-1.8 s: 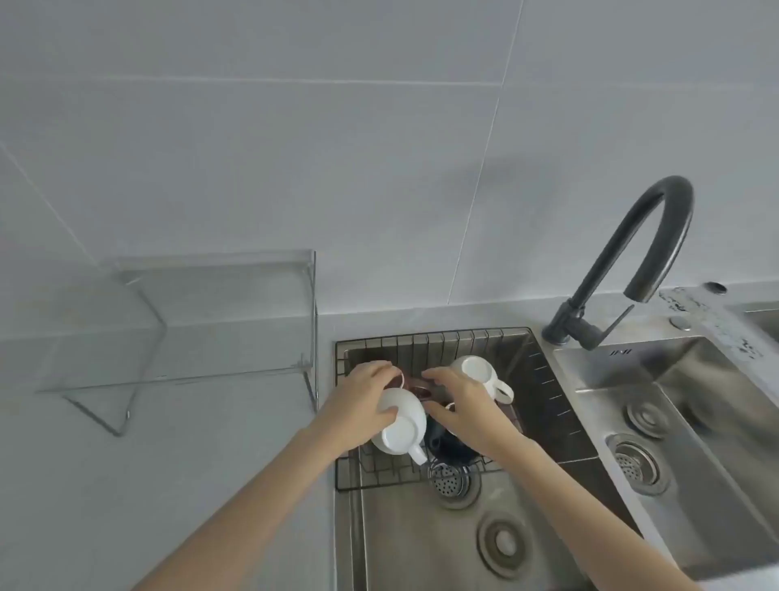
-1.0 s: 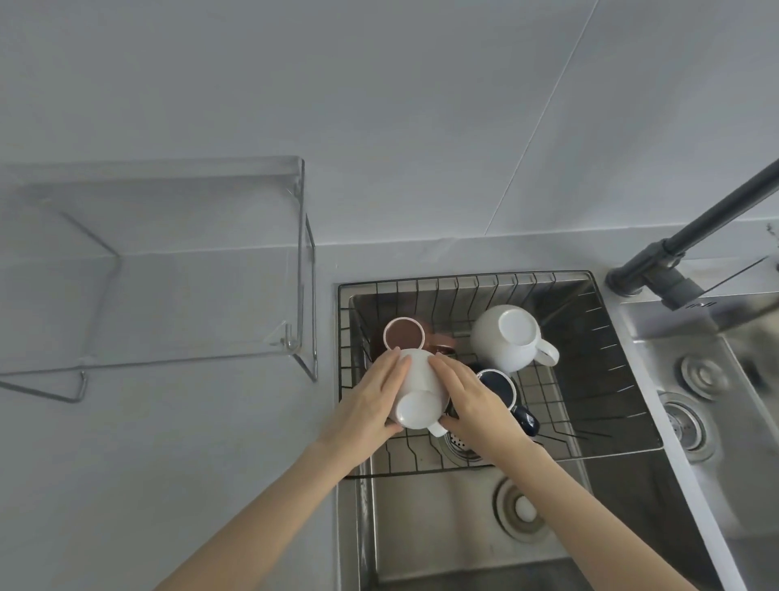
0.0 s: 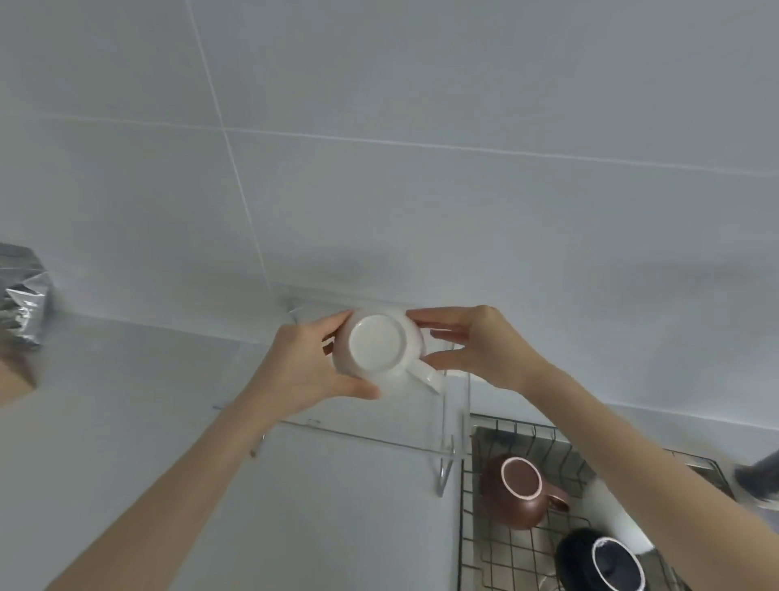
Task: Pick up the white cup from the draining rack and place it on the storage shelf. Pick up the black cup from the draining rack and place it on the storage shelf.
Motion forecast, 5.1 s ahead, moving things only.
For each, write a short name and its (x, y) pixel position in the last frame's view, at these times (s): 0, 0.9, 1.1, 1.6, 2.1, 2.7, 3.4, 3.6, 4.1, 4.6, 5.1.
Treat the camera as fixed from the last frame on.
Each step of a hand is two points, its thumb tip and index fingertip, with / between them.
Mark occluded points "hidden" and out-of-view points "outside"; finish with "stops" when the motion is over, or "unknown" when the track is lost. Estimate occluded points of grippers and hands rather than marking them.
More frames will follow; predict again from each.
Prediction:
white ceramic cup: (379, 351) (303, 316) stops
black ceramic cup: (600, 564) (600, 564) (600, 564) (600, 564) (600, 564) (604, 573) (588, 483) (494, 413) (283, 376) stops
left hand: (381, 404)/(379, 318) (301, 331)/(302, 299) (302, 329)/(296, 292) (299, 327)/(287, 290) (546, 508)/(545, 441) outside/(587, 529) (601, 532)/(575, 445) (501, 465)/(487, 395) (273, 407)/(273, 354) (266, 397)/(255, 357) (270, 392)/(258, 358)
right hand: (418, 370)/(405, 318) (308, 334)/(312, 303) (311, 329)/(314, 297) (311, 324)/(325, 290) (565, 412)/(560, 387) outside/(634, 560) (621, 532)/(620, 458) (526, 458)/(534, 401) (283, 391)/(292, 353) (277, 382)/(276, 348) (280, 377)/(280, 346)

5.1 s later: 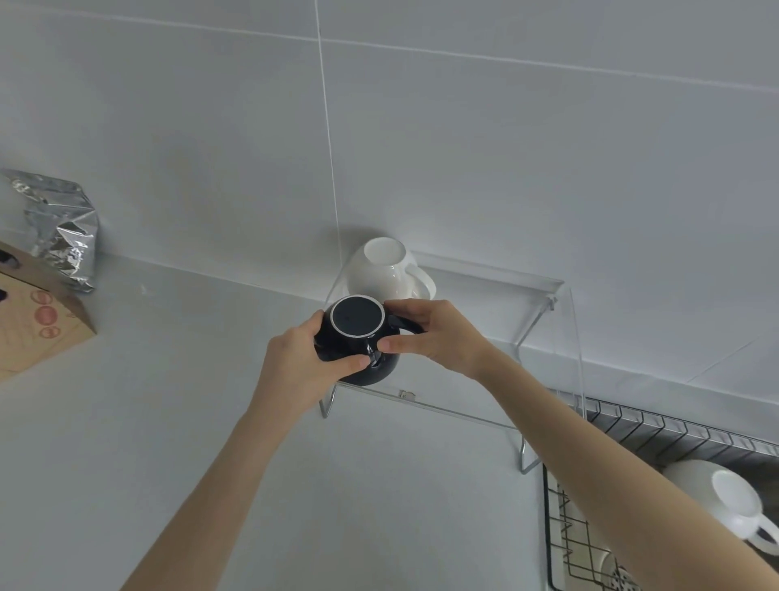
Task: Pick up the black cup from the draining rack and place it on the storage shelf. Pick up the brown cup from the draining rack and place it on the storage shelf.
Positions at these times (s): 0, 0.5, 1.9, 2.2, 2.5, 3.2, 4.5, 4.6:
brown ceramic cup: (607, 469) (607, 469) (605, 468) (652, 447) (665, 343) (515, 298) stops
left hand: (368, 362)/(351, 323) (389, 361)/(358, 317) (616, 500)/(595, 428) (661, 483)/(640, 403) (667, 385)/(646, 295) (523, 326)/(506, 279) (754, 462)/(720, 389) (754, 491)/(717, 420)
right hand: (379, 345)/(373, 311) (506, 316)/(500, 285) (621, 503)/(620, 450) (673, 492)/(670, 423) (700, 392)/(700, 326) (533, 318)/(528, 283) outside/(771, 386) outside

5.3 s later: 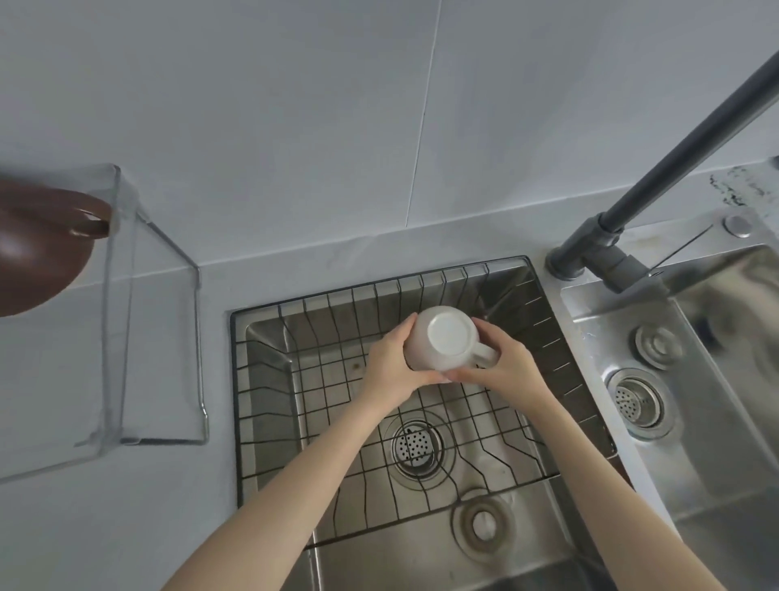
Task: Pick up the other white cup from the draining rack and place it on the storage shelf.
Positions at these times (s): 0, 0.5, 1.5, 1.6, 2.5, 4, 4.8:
white ceramic cup: (442, 341) (383, 317) outside outside outside stops
left hand: (455, 382)/(416, 314) (402, 366)/(359, 286) outside outside outside outside outside
right hand: (446, 375)/(461, 318) (398, 363)/(400, 279) outside outside outside outside outside

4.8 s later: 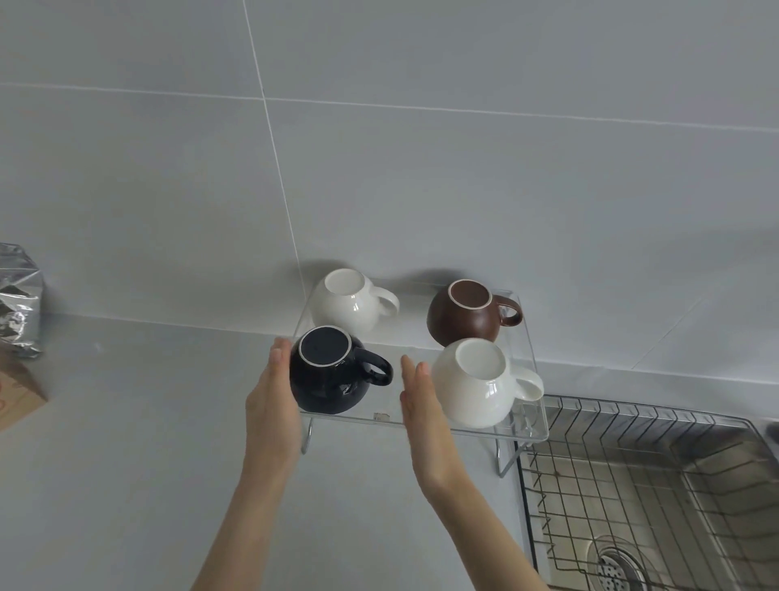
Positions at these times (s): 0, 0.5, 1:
left hand: (274, 349)/(288, 330) (434, 364)/(445, 346) (436, 376)/(445, 358)
right hand: (418, 362)/(402, 346) (582, 408)/(544, 374) (579, 406)/(539, 378)

